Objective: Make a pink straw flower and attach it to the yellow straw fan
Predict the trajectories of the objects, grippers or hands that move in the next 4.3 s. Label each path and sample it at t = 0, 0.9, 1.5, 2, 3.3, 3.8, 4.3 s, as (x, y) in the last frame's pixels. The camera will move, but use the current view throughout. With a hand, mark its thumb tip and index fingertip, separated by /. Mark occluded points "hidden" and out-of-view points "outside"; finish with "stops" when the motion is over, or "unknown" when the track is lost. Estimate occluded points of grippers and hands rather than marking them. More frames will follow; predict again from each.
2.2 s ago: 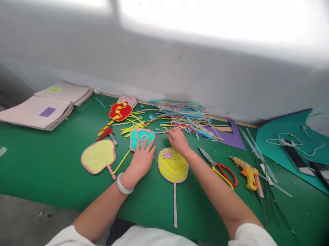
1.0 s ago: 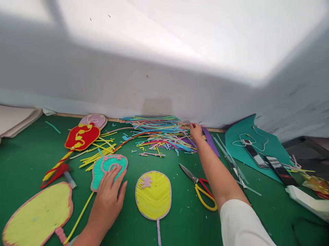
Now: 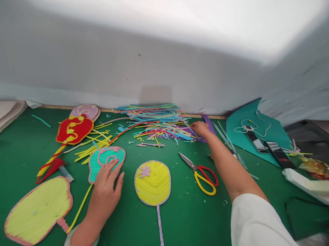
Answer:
long pink pipe cleaner: (184, 122) (198, 134) (167, 185) (167, 159) hidden hidden hidden
short lilac pipe cleaner: hidden hidden hidden hidden (189, 177) (156, 188) (134, 194)
left hand: (122, 174)/(125, 163) (123, 176)/(125, 164) (126, 177)/(129, 166) (125, 178)/(128, 167) (126, 184)/(131, 173) (137, 195)/(142, 184) (126, 188)/(130, 188)
right hand: (191, 126)/(192, 123) (215, 147)/(214, 146) (173, 187)/(171, 189) (177, 163)/(175, 163) (202, 183)/(201, 181) (164, 191)/(162, 193) (148, 195)/(146, 196)

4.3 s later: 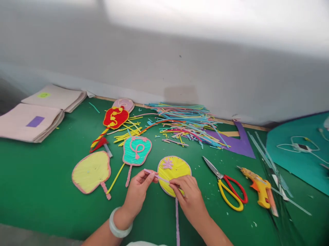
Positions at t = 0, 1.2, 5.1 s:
short lilac pipe cleaner: (162, 179) (181, 156) (181, 156)
bunch of multicolored pipe cleaners: (185, 120) (185, 120) (187, 110)
left hand: (154, 172)/(156, 174) (150, 166)/(150, 166) unknown
right hand: (172, 185)/(170, 185) (208, 127)/(205, 126) (199, 111)/(195, 110)

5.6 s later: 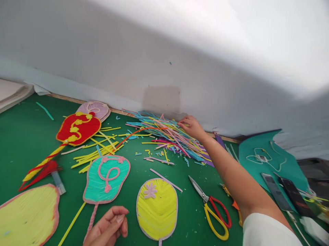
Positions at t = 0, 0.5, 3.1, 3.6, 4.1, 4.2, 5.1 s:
long lilac pipe cleaner: hidden hidden (250, 111) (209, 198) outside outside outside
right hand: (178, 125)/(177, 125) (183, 130)/(184, 132) (270, 134)/(256, 141) outside/(217, 227) outside outside outside

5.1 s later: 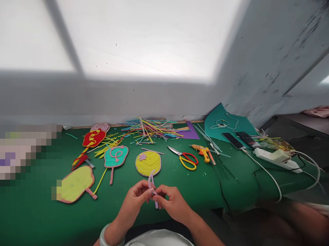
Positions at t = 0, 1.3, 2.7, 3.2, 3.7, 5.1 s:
long lilac pipe cleaner: (151, 180) (148, 187) (149, 157) (151, 164) (155, 168) (156, 168)
left hand: (153, 188)/(153, 190) (134, 177)/(131, 184) (139, 168)/(143, 157) (140, 169)/(144, 161) (145, 172)/(149, 163) (149, 177)/(151, 166)
right hand: (152, 196)/(153, 201) (158, 190)/(159, 197) (159, 162)/(159, 165) (162, 168)/(162, 171) (164, 173)/(164, 177) (164, 165)/(164, 168)

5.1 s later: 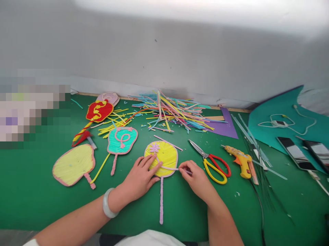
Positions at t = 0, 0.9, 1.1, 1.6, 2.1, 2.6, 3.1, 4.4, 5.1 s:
long lilac pipe cleaner: (169, 168) (170, 163) (171, 158) (170, 154) (168, 156) (167, 154) (165, 152) (162, 155) (161, 155)
left hand: (158, 177)/(163, 163) (161, 181)/(162, 163) (161, 181)/(161, 162) (161, 180)/(160, 161) (161, 180)/(161, 162) (161, 180)/(162, 162) (160, 179)/(162, 162) (156, 174)/(159, 162) (153, 171)/(158, 160)
right hand: (181, 169)/(180, 171) (169, 164)/(169, 160) (170, 159)/(171, 155) (169, 155)/(173, 149) (168, 157)/(169, 150) (169, 156)/(166, 151) (169, 155)/(163, 151) (168, 156)/(159, 153) (169, 156)/(160, 154)

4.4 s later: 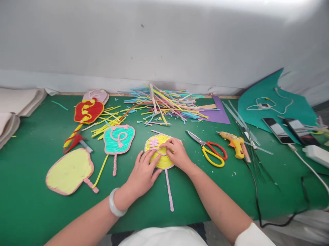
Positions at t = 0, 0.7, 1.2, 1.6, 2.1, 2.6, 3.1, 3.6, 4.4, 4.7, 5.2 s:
left hand: (159, 168)/(161, 156) (156, 165)/(159, 154) (152, 163)/(156, 152) (156, 165)/(160, 152) (156, 165)/(159, 153) unknown
right hand: (168, 148)/(159, 147) (169, 149)/(160, 149) (169, 149)/(160, 149) (168, 147)/(162, 145) (168, 147)/(164, 146) stops

